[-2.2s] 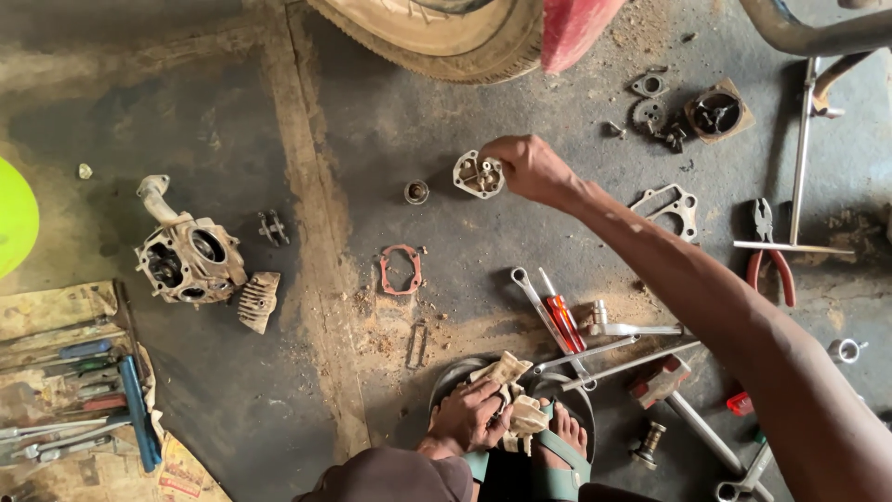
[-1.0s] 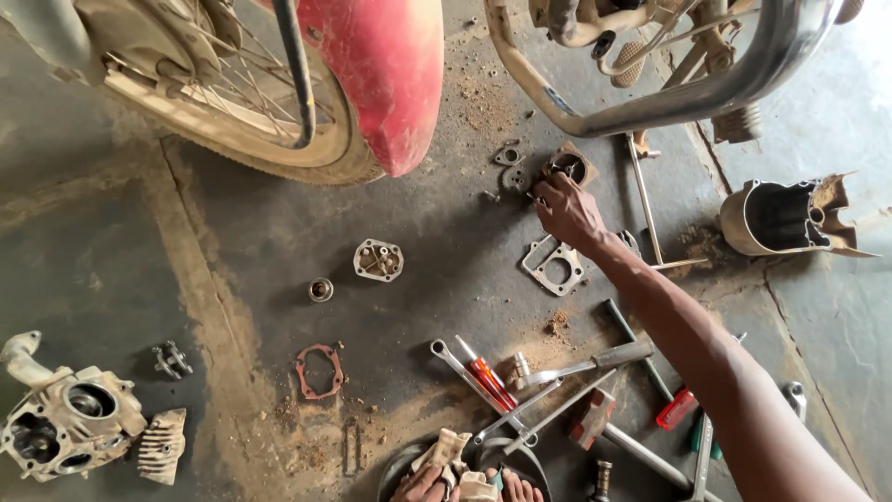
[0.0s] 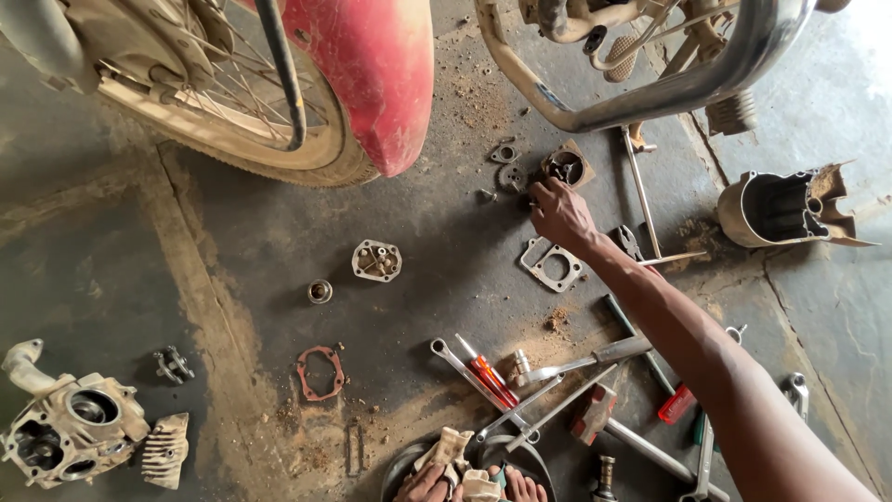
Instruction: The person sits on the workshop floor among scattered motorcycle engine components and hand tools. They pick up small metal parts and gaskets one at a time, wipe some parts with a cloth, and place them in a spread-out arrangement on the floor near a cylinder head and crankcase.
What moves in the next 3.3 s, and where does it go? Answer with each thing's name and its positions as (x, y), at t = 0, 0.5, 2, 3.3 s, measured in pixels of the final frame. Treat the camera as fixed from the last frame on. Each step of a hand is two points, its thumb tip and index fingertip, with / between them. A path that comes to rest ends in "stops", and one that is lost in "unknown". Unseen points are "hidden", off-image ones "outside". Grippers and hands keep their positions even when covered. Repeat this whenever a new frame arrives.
bunch of small bolts: (534, 199) (558, 168) (522, 171) (512, 185)
right hand: (537, 205)/(533, 188) (568, 172)/(566, 161) (523, 167)/(518, 165) (506, 192)/(505, 183)

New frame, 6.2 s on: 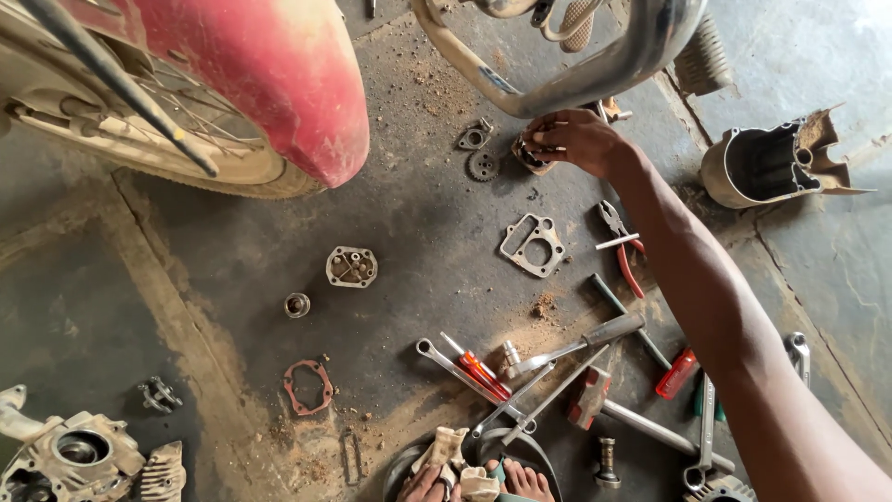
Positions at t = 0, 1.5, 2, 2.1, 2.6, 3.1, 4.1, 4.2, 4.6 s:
bunch of small bolts: hidden (516, 190) (486, 403) (476, 417) (464, 440) (466, 437) (465, 439) (465, 440) (466, 430)
striped cloth rag: hidden (461, 460) (464, 497) stops
right hand: (540, 129)/(530, 127) (514, 156)/(496, 179) (521, 366)/(479, 378) (513, 383)/(469, 387) (504, 411)/(460, 407) (503, 407)/(460, 408) (484, 430)/(459, 399) (485, 431)/(461, 402) (497, 401)/(455, 397)

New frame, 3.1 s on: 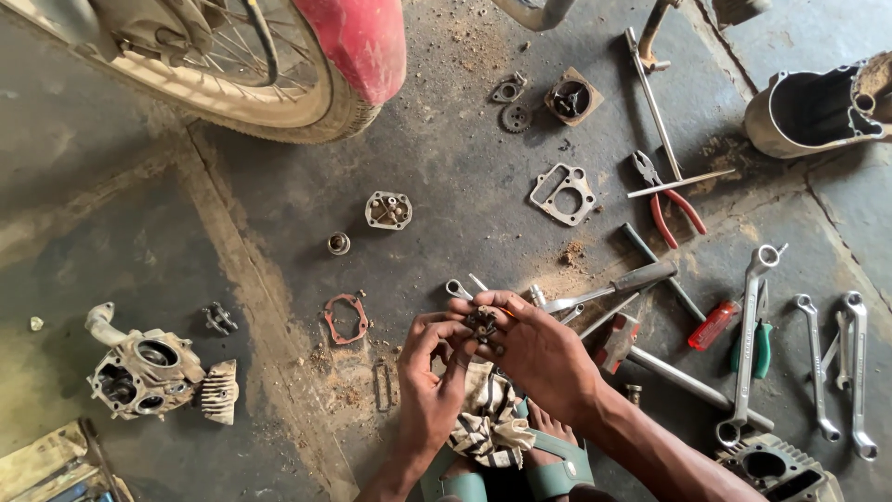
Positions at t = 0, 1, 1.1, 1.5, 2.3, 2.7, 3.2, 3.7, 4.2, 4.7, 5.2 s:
left hand: (474, 341)/(467, 334) (462, 339)/(465, 331) (463, 338)/(466, 331) (465, 334)/(465, 327) (500, 354)/(488, 328) (475, 335)/(475, 326) (444, 321)/(450, 316) (451, 320)/(458, 314) (451, 320)/(458, 320) (455, 323)/(461, 319) (486, 336)/(488, 323)
right hand: (516, 299)/(477, 301) (498, 318)/(478, 297) (498, 318)/(479, 299) (513, 299)/(475, 296) (531, 282)/(476, 292) (530, 280)/(472, 294) (502, 305)/(465, 302) (509, 299)/(466, 301) stops

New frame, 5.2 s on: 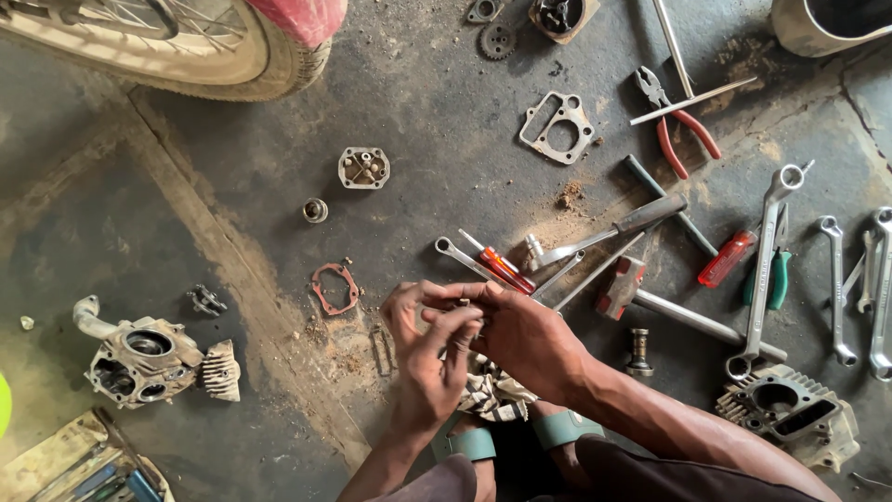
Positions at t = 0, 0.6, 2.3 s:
left hand: (471, 324)/(473, 309) (427, 326)/(433, 297) unknown
right hand: (496, 286)/(449, 291) (506, 265)/(457, 280) outside

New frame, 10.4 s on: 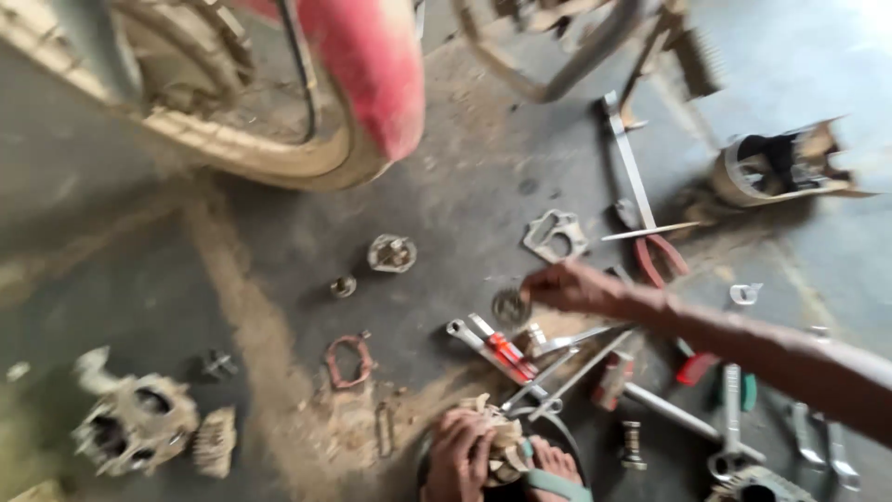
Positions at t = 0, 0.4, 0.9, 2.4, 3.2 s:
striped cloth rag: (493, 435) (502, 402) (492, 417) (496, 390) (486, 385)
small round sprocket gear: (511, 307) (537, 374) (505, 384) (516, 399) (506, 399)
left hand: (495, 427)/(489, 423) (475, 377)/(485, 363) (484, 387)/(495, 386) (504, 411)/(516, 387) (484, 391)/(469, 371)
right hand: (527, 289)/(524, 292) (542, 385)/(532, 392) (525, 387)/(512, 390) (529, 395)/(513, 392) (517, 406)/(504, 390)

